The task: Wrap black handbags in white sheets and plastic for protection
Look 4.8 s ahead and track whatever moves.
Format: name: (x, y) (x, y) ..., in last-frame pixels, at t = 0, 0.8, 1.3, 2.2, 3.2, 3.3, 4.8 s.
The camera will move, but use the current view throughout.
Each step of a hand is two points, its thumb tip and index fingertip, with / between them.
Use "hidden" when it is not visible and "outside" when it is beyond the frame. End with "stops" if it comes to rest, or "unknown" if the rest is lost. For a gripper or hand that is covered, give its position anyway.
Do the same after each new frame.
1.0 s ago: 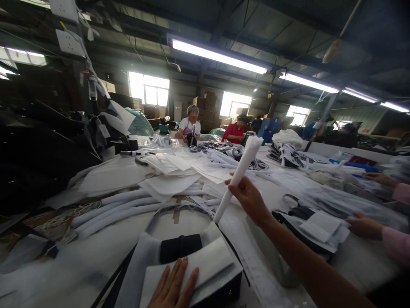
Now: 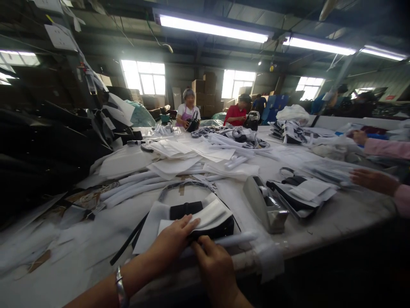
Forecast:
long white foam-wrapped strap: (208, 245) (205, 244) (204, 244) (202, 244) (204, 238) (204, 240) (196, 247)
left hand: (184, 234)/(198, 221) (193, 248)/(198, 222) (194, 239)/(199, 225) (184, 238)/(200, 224) (179, 240)/(199, 225) (179, 240)/(200, 225) (193, 238)/(198, 225)
right hand: (203, 249)/(192, 245) (204, 261)/(197, 247) unknown

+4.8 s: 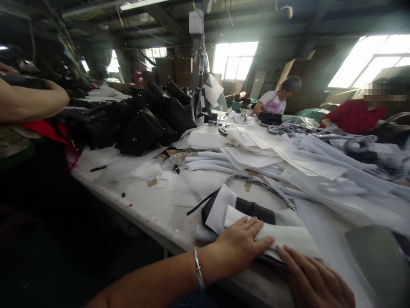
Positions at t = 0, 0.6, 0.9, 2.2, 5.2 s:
black handbag wrapped in white sheet: (255, 226) (255, 226) (254, 228) (251, 210) (239, 219)
long white foam-wrapped strap: (263, 259) (263, 259) (264, 258) (271, 219) hidden
translucent white wrapping strip: hidden hidden hidden (362, 307) (268, 207)
left hand: (264, 247)/(272, 238) (243, 237)/(272, 239) (241, 236)/(271, 239) (237, 215)/(262, 198) unknown
right hand: (289, 268)/(280, 247) (302, 303)/(294, 299) (299, 301)/(289, 278) outside/(346, 286) (265, 196)/(268, 196)

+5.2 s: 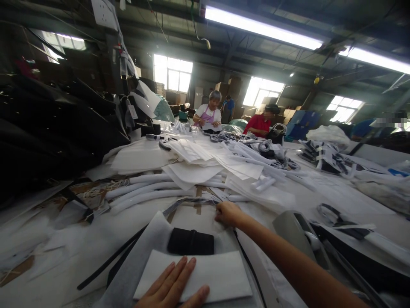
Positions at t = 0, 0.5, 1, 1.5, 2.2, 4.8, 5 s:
translucent white wrapping strip: (219, 224) (223, 218) (227, 273) (230, 291) (226, 306) (231, 293) (230, 295)
right hand: (215, 214)/(217, 211) (229, 201)/(236, 204) outside/(231, 302) outside outside outside outside

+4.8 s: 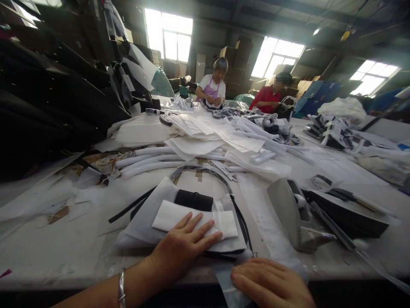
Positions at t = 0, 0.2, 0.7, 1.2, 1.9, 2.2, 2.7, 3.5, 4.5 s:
piece of clear tape: hidden hidden hidden hidden hidden hidden (312, 210) (330, 224) (265, 249)
left hand: (206, 245)/(220, 235) (207, 246)/(221, 236) (210, 245)/(219, 233) (207, 242)/(216, 233) (203, 245)/(215, 243) (192, 254)/(221, 236) (190, 247)/(222, 237) (188, 243)/(220, 237) (190, 256)/(223, 238)
right hand: (255, 296)/(236, 280) (242, 254)/(228, 249) (224, 222)/(218, 227) (222, 222)/(226, 227) (221, 222)/(224, 218) (220, 220)/(224, 215) (307, 212)/(302, 208) (339, 214)/(335, 216) (267, 256)/(265, 259)

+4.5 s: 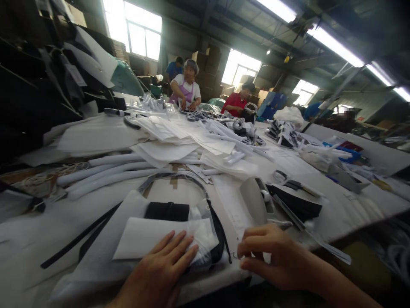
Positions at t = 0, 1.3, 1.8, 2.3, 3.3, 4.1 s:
piece of clear tape: (238, 252) (193, 215) (191, 217) (194, 219) hidden hidden
right hand: (241, 259)/(239, 262) (193, 210)/(197, 196) (191, 231)/(186, 206) (187, 226)/(193, 213) (207, 231)/(205, 228) (213, 252)/(204, 255)

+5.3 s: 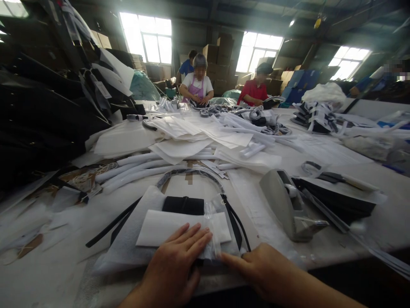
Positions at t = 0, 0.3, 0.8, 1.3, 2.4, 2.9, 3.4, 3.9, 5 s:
black handbag wrapped in white sheet: (181, 228) (181, 228) (181, 228) (181, 228) (187, 221) (191, 217) (188, 207) (193, 208) (192, 197)
long white foam-wrapped strap: hidden hidden hidden hidden (185, 254) (196, 242) (200, 218) (205, 219) (199, 206)
translucent white wrapping strip: (215, 233) (215, 233) (215, 233) (215, 233) (219, 216) (224, 211) (220, 191) (227, 193) (216, 173)
translucent white wrapping strip: hidden hidden hidden hidden hidden hidden hidden (276, 244) (210, 230)
left hand: (186, 268)/(213, 234) (186, 269)/(215, 234) (186, 270)/(214, 236) (184, 269)/(212, 235) (148, 252)/(171, 233) (158, 250)/(177, 229) (166, 247)/(172, 222) (166, 241)/(178, 221) (156, 227)/(165, 203)
right hand: (245, 272)/(218, 255) (245, 275)/(229, 263) (217, 275)/(213, 231) (209, 235)/(205, 220) (233, 232)/(213, 226) (195, 274)/(193, 267) (185, 280)/(188, 261) (278, 265)/(272, 249) (194, 250)/(197, 213)

